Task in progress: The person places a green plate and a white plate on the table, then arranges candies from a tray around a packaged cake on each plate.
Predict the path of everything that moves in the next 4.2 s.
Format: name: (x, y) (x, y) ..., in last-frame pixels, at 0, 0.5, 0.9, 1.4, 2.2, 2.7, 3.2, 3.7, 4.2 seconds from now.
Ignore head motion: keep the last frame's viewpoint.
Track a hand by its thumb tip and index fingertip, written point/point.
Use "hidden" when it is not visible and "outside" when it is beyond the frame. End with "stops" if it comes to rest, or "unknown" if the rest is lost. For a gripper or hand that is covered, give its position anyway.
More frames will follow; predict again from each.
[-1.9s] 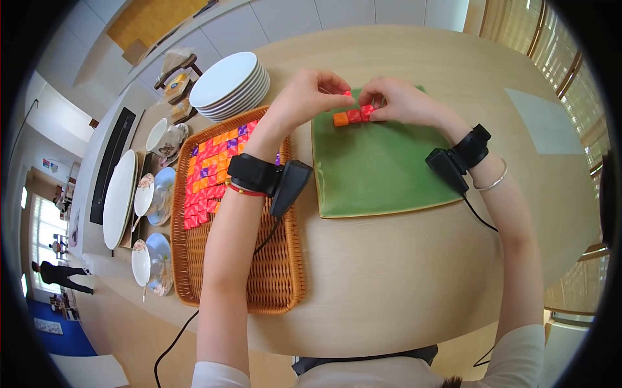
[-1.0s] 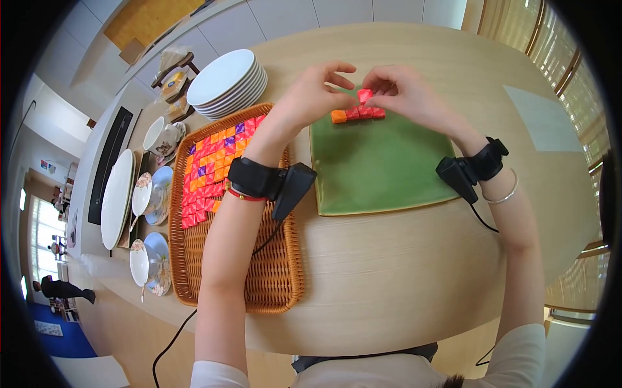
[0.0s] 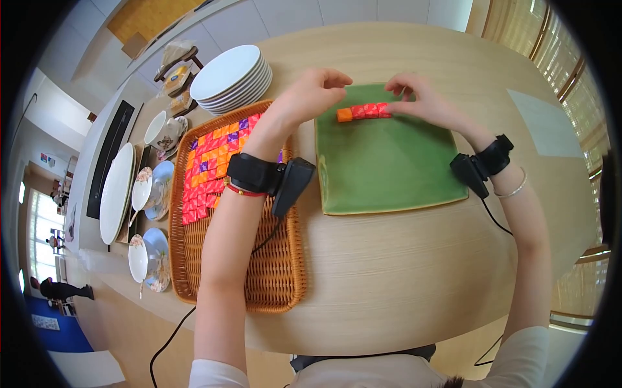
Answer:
green square plate: (389, 152) (389, 152) (391, 157) (398, 220) (397, 210) (398, 212) (400, 219) stops
wicker tray of candies: (238, 206) (238, 206) (238, 206) (238, 206) (231, 214) (227, 222) (225, 228) (224, 238) (223, 242)
left hand: (345, 92)/(347, 83) (352, 109)/(355, 117) (340, 141)/(358, 147) (342, 223)/(338, 213) (302, 296)/(285, 259) (290, 310)/(279, 276) (291, 314)/(275, 281) (277, 327)/(269, 298) (277, 327)/(269, 298)
right hand: (389, 111)/(388, 96) (444, 139)/(450, 122) (445, 136)/(440, 124) (462, 198)/(460, 175) (461, 202)/(462, 175) (462, 206)/(462, 176) (478, 198)/(480, 168) (391, 146)/(382, 124) (393, 151)/(377, 143)

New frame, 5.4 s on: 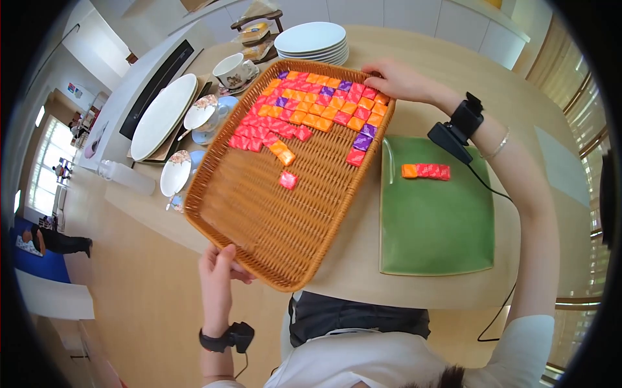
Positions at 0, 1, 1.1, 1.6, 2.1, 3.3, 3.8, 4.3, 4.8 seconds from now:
green square plate: (436, 206) (436, 206) (436, 206) (436, 206) (433, 206) (421, 209) stops
wicker tray of candies: (292, 165) (429, 90) (429, 90) (429, 91) (435, 95) (427, 88) stops
red wrapped candy: hidden hidden hidden hidden hidden hidden hidden (466, 104) (451, 174)
red wrapped candy: (288, 179) (288, 179) (288, 179) (288, 179) (288, 179) (288, 179) (288, 179) (415, 76) (403, 162)
left hand: (229, 242)/(234, 245) (361, 65)/(352, 70) (358, 68)/(349, 73) (355, 64)/(343, 82) (386, 172)/(380, 157) (350, 93)/(347, 80) (382, 78)/(382, 70) (409, 85)/(404, 77) (407, 156)/(411, 151)
right hand: (364, 82)/(363, 78) (499, 117)/(501, 122) (498, 117)/(498, 120) (494, 111)/(496, 118) (481, 197)/(480, 178) (497, 119)/(501, 108) (463, 112)/(466, 108) (464, 108)/(468, 103) (451, 172)/(453, 171)

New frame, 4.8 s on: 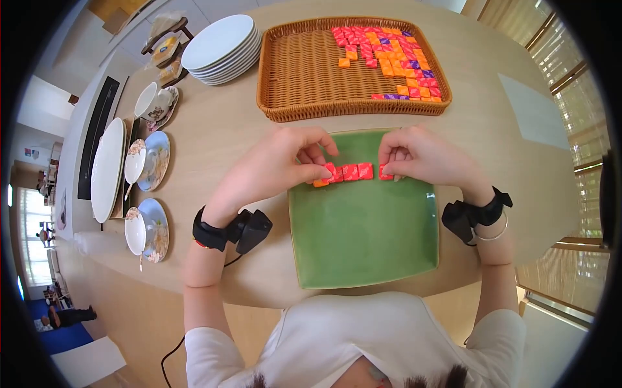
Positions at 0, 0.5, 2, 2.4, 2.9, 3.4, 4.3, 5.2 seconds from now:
red wrapped candy: (329, 170) (339, 162) (379, 169) stops
red wrapped candy: hidden hidden hidden hidden hidden hidden (341, 61) (398, 167)
left hand: (326, 173)/(330, 163) (333, 162)/(336, 154) (324, 180)/(325, 155) (317, 189)/(322, 167) (321, 186)/(321, 166) (315, 189)/(318, 162) (331, 191)/(321, 165) (316, 194)/(322, 168)
right hand: (386, 170)/(388, 167) (382, 181)/(382, 163) (385, 178)/(385, 160) (385, 179)/(384, 160) (385, 177)/(384, 161) (405, 93)/(406, 80) (342, 67)/(340, 56) (405, 174)/(399, 159)

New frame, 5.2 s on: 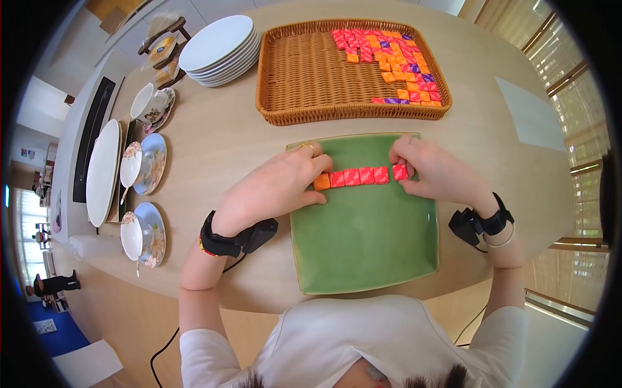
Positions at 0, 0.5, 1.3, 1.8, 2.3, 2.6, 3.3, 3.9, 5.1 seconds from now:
red wrapped candy: (399, 172) (396, 177) (393, 172) (393, 173) (393, 173) (394, 176) (392, 180) (391, 182) hidden
left hand: (318, 200)/(323, 173) (316, 197)/(323, 173) (320, 190)/(323, 173) (326, 193)/(327, 174) (328, 190)/(326, 172) (329, 189)/(328, 171) (347, 189)/(346, 159) (350, 187)/(351, 163) (336, 184)/(325, 171)
right hand: (406, 179)/(400, 164) (397, 188)/(397, 170) (397, 181)/(390, 167) (393, 183)/(389, 166) (391, 184)/(388, 166) (391, 185)/(390, 167) (374, 190)/(376, 165) (372, 186)/(377, 165) (359, 181)/(359, 164)

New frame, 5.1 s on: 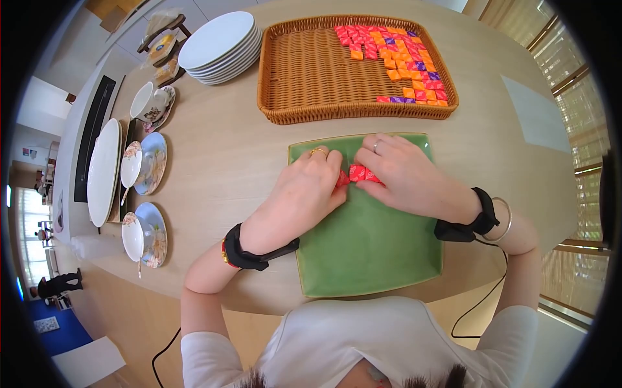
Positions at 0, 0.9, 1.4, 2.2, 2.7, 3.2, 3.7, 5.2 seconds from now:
left hand: (339, 185)/(329, 173) (322, 208)/(319, 176) (318, 205)/(319, 177) (325, 204)/(327, 175) (325, 204)/(327, 174) (320, 204)/(329, 166) (326, 199)/(335, 171) (329, 203)/(335, 170)
right hand: (363, 183)/(364, 166) (376, 187)/(383, 168) (402, 198)/(408, 178) (393, 199)/(405, 179) (398, 204)/(405, 180) (401, 207)/(407, 175) (400, 203)/(405, 174) (394, 200)/(397, 175)

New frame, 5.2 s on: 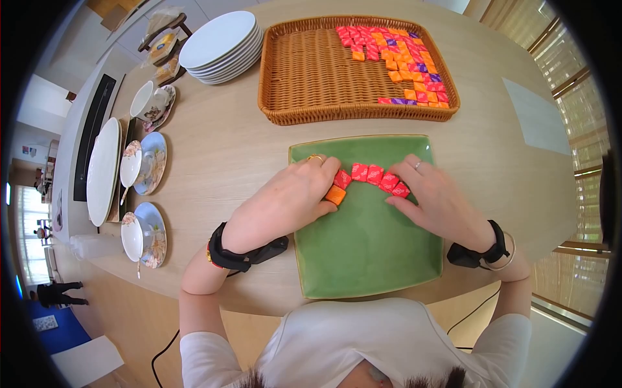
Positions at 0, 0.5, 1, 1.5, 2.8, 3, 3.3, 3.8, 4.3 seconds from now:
orange wrapped candy: (395, 76) (395, 76) (393, 74) (390, 63) (412, 205) stops
left hand: (330, 204)/(336, 171) (335, 207)/(335, 168) (353, 214)/(339, 161) (352, 217)/(339, 155) (327, 214)/(330, 160) (327, 213)/(330, 160) (322, 214)/(330, 168) (327, 208)/(339, 169) (341, 193)/(341, 170)
right hand: (394, 202)/(398, 176) (419, 98)/(424, 81) (397, 81)/(391, 68) (390, 71)/(387, 56) (413, 212)/(416, 191) stops

